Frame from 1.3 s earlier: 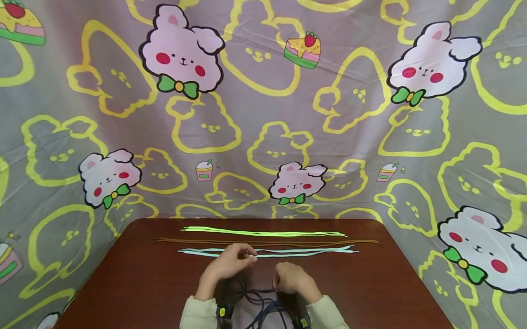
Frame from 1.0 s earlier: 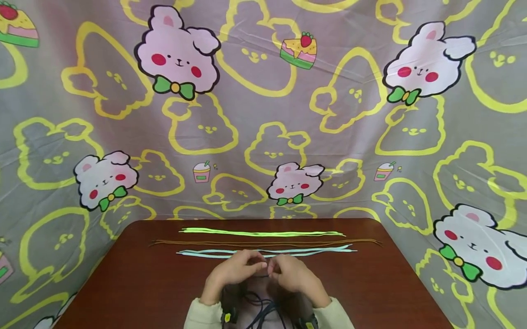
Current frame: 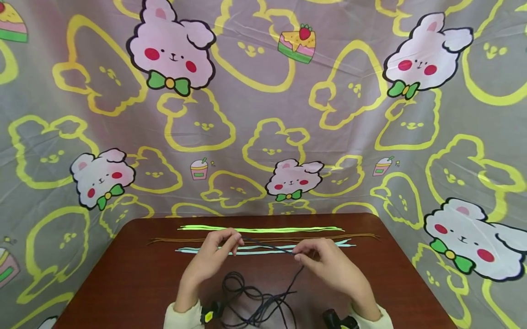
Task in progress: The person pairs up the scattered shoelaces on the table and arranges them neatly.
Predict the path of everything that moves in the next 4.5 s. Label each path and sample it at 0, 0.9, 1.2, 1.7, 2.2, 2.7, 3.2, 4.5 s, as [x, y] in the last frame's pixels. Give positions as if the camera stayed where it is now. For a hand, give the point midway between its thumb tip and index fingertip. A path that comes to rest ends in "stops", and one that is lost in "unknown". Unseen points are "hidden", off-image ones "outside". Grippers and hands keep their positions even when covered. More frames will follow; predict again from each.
dark navy shoelace: [287, 292] [311, 276] [325, 277] [331, 272] [325, 247] [325, 244] [317, 238] [289, 234]
left hand: [240, 243] [208, 224] [197, 222] [178, 220] [164, 220] [153, 222] [148, 224] [114, 234]
right hand: [292, 259] [307, 261] [315, 260] [324, 256] [328, 253] [338, 249] [351, 242] [365, 234]

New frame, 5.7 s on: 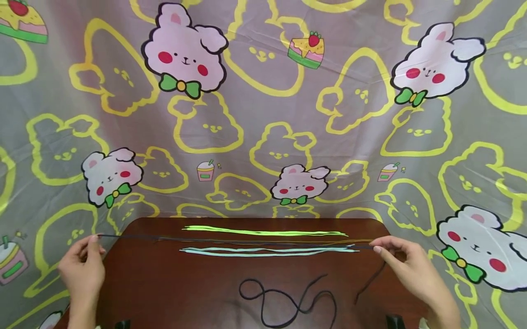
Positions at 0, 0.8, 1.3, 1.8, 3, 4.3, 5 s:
dark navy shoelace: [259, 243] [244, 249] [245, 252] [251, 255] [256, 261] stops
left hand: [94, 237] [100, 248] [105, 251] [117, 257] [123, 264] [209, 253] [262, 263]
right hand: [372, 247] [381, 249] [383, 253] [389, 257] [391, 259] [300, 270] [276, 294]

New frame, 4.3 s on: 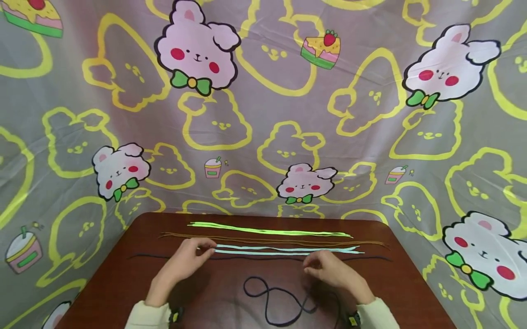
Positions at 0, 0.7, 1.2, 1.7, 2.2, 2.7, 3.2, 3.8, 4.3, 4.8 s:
dark navy shoelace: [268, 292] [267, 294] [276, 274] [282, 270] [277, 258] [281, 249] [282, 241] [279, 239] stops
left hand: [215, 250] [267, 262] [279, 272] [279, 275] [262, 256] [248, 250] [238, 246] [222, 240] [212, 237] [203, 235]
right hand: [305, 270] [281, 293] [276, 275] [282, 270] [292, 269] [316, 253] [344, 241] [353, 240] [363, 239] [369, 241]

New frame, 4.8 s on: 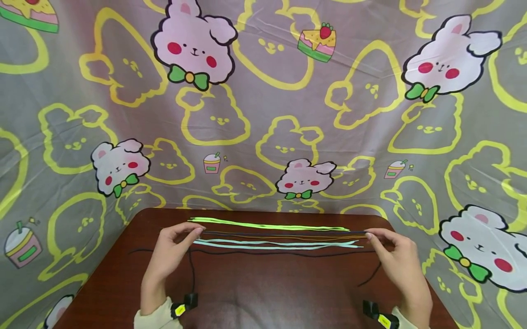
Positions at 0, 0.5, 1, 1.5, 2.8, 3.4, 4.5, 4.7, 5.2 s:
dark navy shoelace: [276, 231] [276, 229] [277, 228] [275, 228] [263, 229] [260, 236] [256, 263] [256, 264] [255, 260]
left hand: [201, 230] [196, 229] [187, 224] [174, 222] [135, 221] [124, 230] [118, 260] stops
right hand: [367, 235] [375, 232] [380, 231] [383, 232] [388, 229] [392, 235] [390, 268] [389, 269] [388, 263]

